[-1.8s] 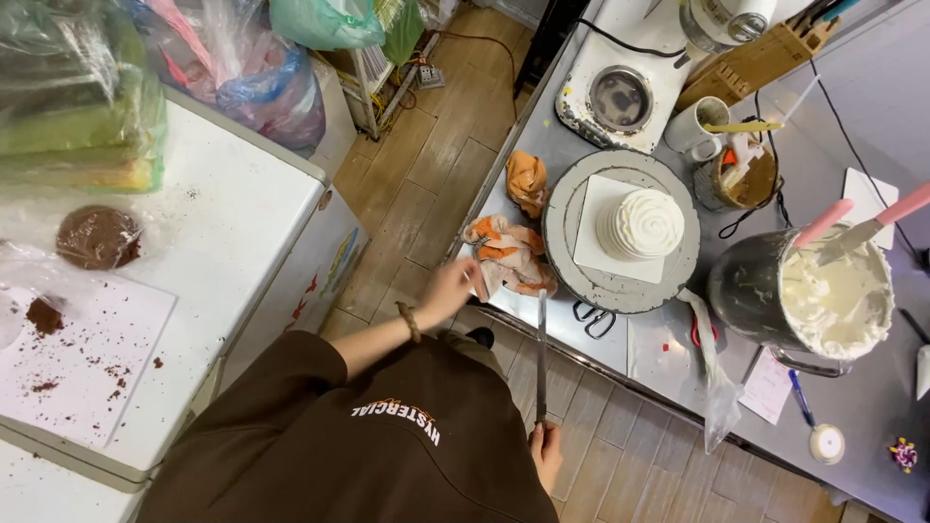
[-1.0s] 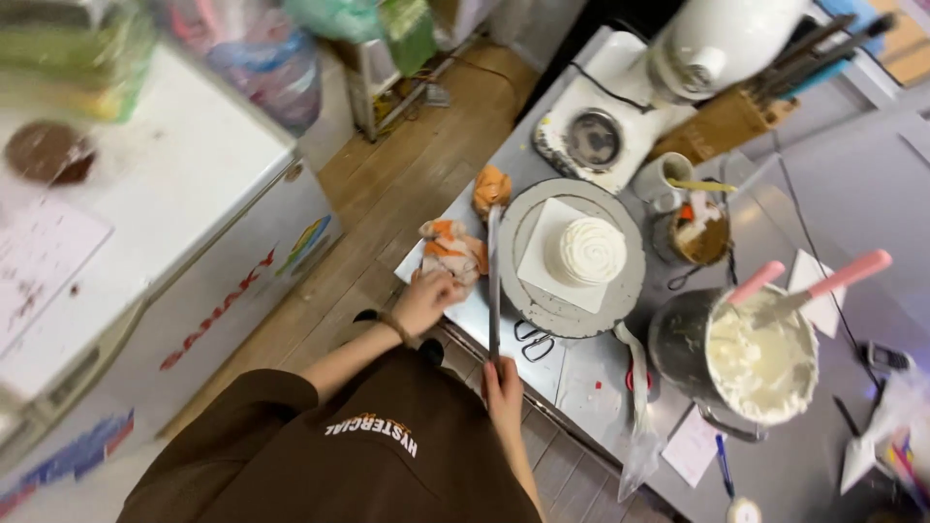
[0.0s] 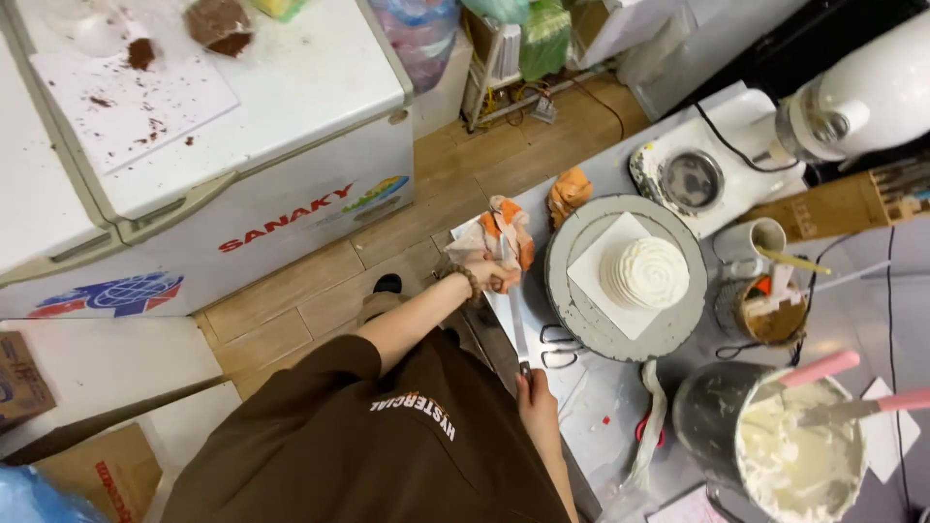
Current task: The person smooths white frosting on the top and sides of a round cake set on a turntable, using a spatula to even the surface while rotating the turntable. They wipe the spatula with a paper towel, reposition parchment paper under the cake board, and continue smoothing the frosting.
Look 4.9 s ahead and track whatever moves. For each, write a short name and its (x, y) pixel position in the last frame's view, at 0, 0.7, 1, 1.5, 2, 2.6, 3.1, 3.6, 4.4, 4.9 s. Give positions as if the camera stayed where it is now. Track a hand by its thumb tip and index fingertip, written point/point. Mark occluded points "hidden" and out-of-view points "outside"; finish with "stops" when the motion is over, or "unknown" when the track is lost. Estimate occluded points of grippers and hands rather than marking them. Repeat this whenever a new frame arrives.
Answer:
long metal icing spatula with wooden handle: (519, 331) (661, 422) (715, 403) (673, 397) (664, 388) (582, 349) (677, 383) (667, 376) (651, 373) (652, 372)
round grey cake turntable: (628, 278) (628, 278) (628, 278) (628, 278) (641, 292) (642, 301) (629, 294) stops
white frosted cake on square board: (645, 275) (645, 275) (645, 275) (645, 275) (659, 288) (662, 297) (649, 288) stops
left hand: (514, 274)/(510, 268) (493, 263)/(496, 259) (480, 281)/(497, 265) (531, 290)/(528, 279) (571, 277)/(562, 239) (582, 277)/(591, 214) (546, 254)/(539, 247) (553, 298)/(544, 295) (536, 249)/(534, 260) (529, 241)/(536, 257)
right hand: (524, 373)/(529, 379) (596, 440)/(614, 420) (659, 436)/(693, 418) (661, 436)/(668, 415) (651, 430)/(652, 403) (590, 406)/(592, 379) (661, 440)/(681, 418) (646, 427)/(660, 405) stops

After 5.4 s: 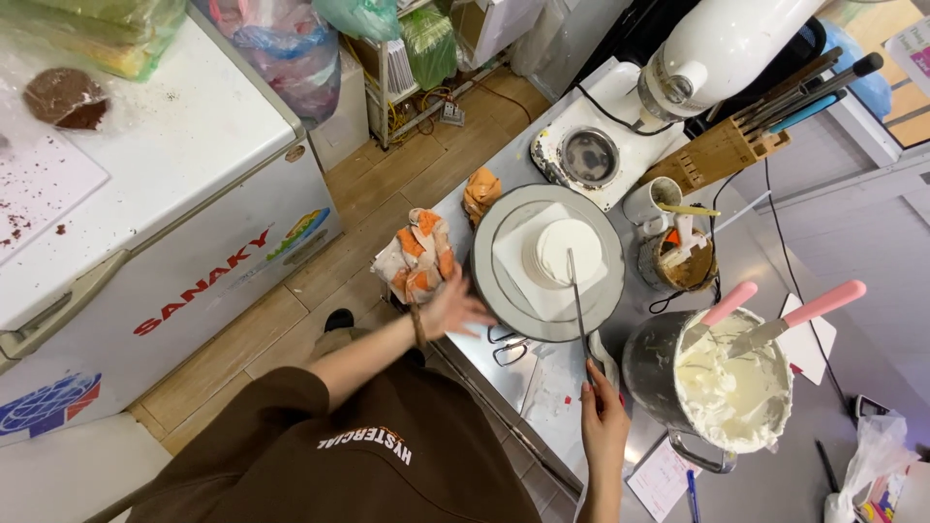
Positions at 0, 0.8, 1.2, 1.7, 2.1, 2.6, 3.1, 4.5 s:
left hand: (449, 258)/(469, 268) (439, 238)/(461, 250) (429, 236)/(461, 244) (440, 251)/(471, 271) (434, 245)/(477, 257) (453, 257)/(494, 284) (460, 264)/(506, 294) (451, 272)/(497, 293)

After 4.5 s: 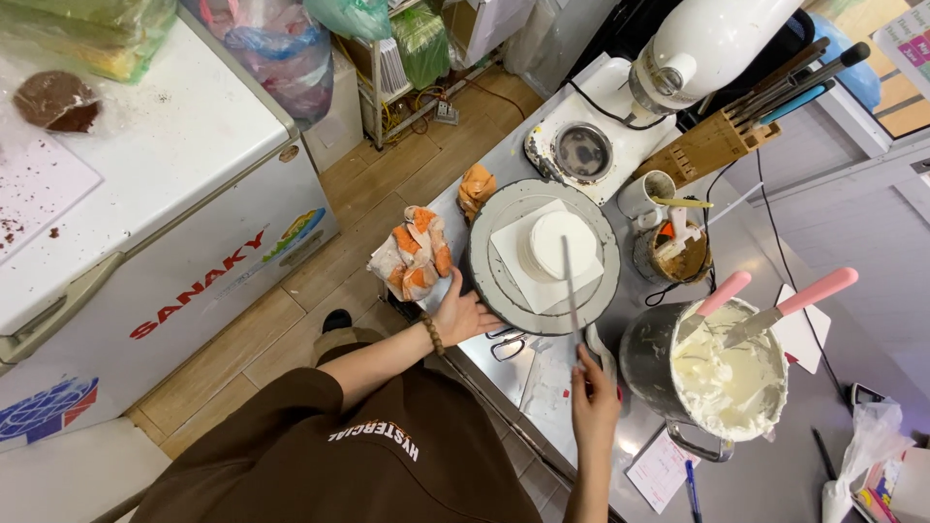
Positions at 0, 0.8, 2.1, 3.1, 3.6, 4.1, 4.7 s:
long metal icing spatula with wooden handle: (574, 320) (589, 236) stops
left hand: (450, 266)/(496, 287) (422, 242)/(465, 244) (440, 224)/(476, 237) (425, 220)/(462, 223) (450, 236)/(487, 259) (449, 232)/(483, 255) (424, 215)/(464, 223)
right hand: (579, 368)/(587, 348) (594, 241)/(587, 244) stops

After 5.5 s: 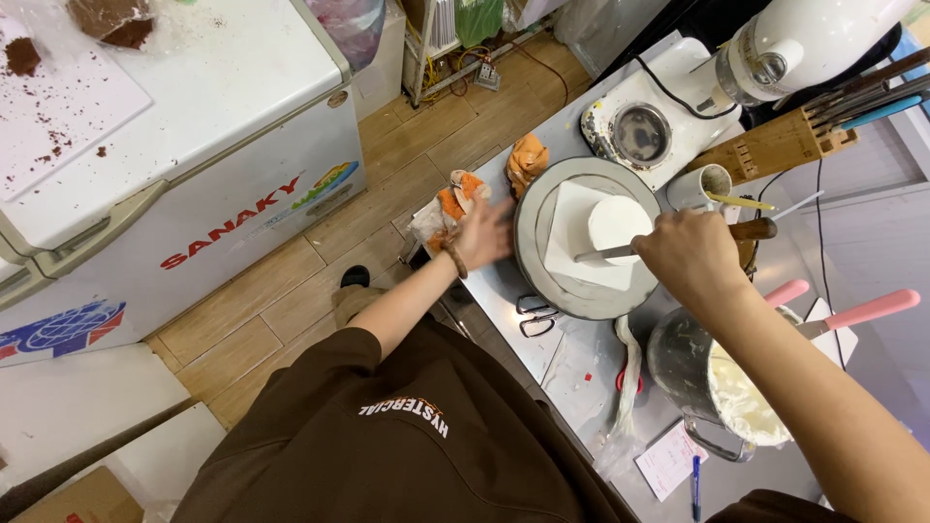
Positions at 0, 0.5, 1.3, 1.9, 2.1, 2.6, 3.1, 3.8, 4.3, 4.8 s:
long metal icing spatula with wooden handle: (661, 245) (659, 246) (660, 245) (656, 248) (654, 245) (656, 247) (656, 243) (659, 246) (687, 281) (662, 317)
left hand: (475, 193)/(513, 206) (486, 201)/(514, 226) (486, 198)/(511, 224) (469, 189)/(506, 204) (481, 206)/(509, 232) (485, 217)/(519, 233) (494, 219)/(514, 239) (472, 201)/(503, 217) (490, 202)/(510, 220) (517, 230)/(507, 237)
right hand: (668, 252)/(653, 250) (665, 252)/(652, 252) (664, 251)/(652, 251) (664, 255)/(648, 253) (660, 252)/(649, 252) (662, 251)/(651, 253) (660, 249)/(649, 251) (663, 254)/(652, 255) (695, 287)/(674, 280) (654, 368)/(666, 345)

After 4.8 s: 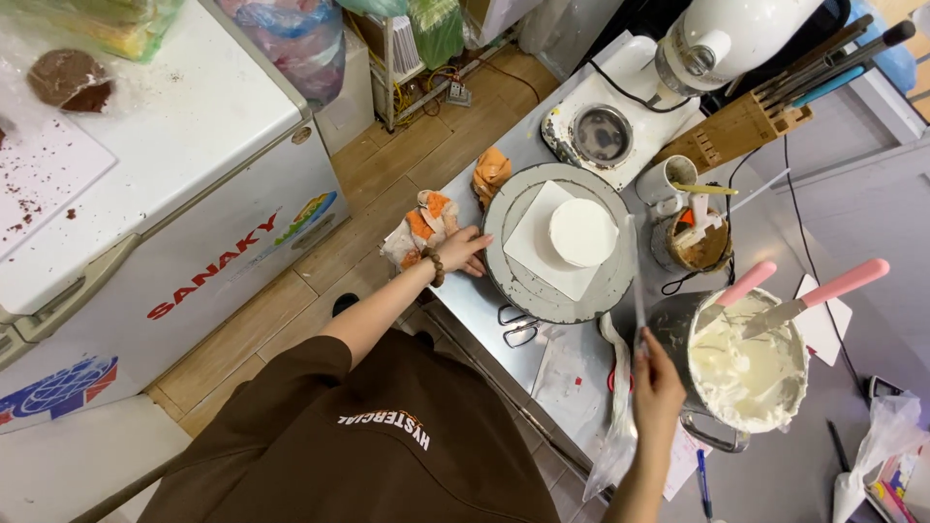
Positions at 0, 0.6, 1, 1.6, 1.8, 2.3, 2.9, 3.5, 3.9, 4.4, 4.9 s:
long metal icing spatula with wooden handle: (639, 302) (602, 297) (581, 293) (616, 286) (605, 291) (596, 286) (578, 288) (613, 277) (615, 281) (617, 282) (618, 288)
left hand: (492, 235)/(485, 243) (489, 237)/(485, 244) (488, 237)/(486, 243) (471, 239)/(475, 251) (464, 224)/(469, 235) (443, 218)/(464, 230) (435, 212)/(457, 218) (453, 234)/(468, 250) (429, 209)/(454, 209) (431, 218)/(459, 226) (440, 211)/(461, 221)
right hand: (638, 354)/(647, 330) (607, 349)/(613, 326) (600, 343)/(605, 321) (612, 333)/(617, 312) (606, 336)/(613, 316) (602, 335)/(607, 313) (595, 334)/(597, 313) (611, 322)/(615, 301) (616, 326)/(618, 304) (619, 327)/(623, 305) (621, 333)/(625, 311)

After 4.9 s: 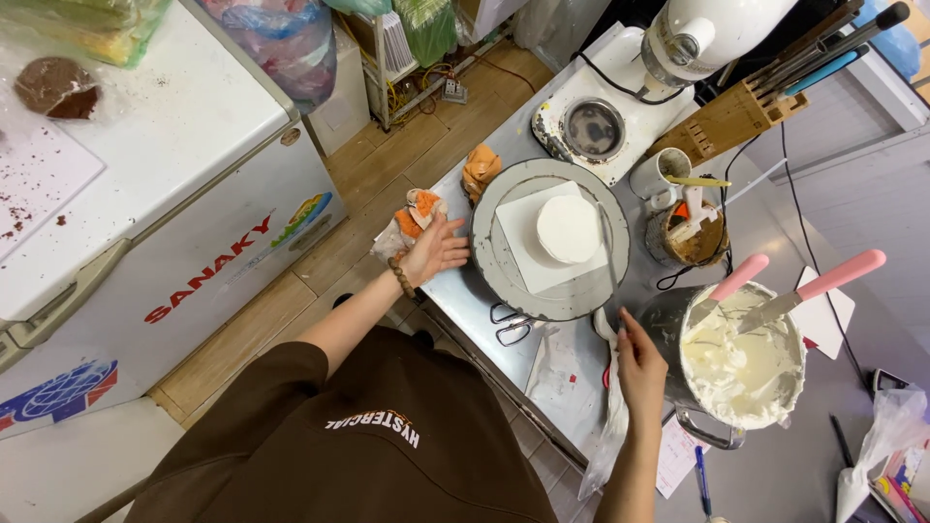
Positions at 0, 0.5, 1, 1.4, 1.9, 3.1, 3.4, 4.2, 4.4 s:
long metal icing spatula with wooden handle: (615, 286) (605, 300) (588, 301) (586, 299) (582, 299) stops
left hand: (436, 211)/(459, 220) (431, 200)/(459, 210) (435, 225)/(461, 237) (423, 209)/(467, 218) (431, 216)/(474, 224) (452, 246)/(490, 261) (432, 239)/(475, 248) (435, 251)/(475, 265) (423, 230)/(463, 239)
right hand: (618, 332)/(622, 309) (612, 350)/(615, 327) (593, 352)/(598, 330) (589, 351)/(596, 330) (584, 352)/(589, 329) stops

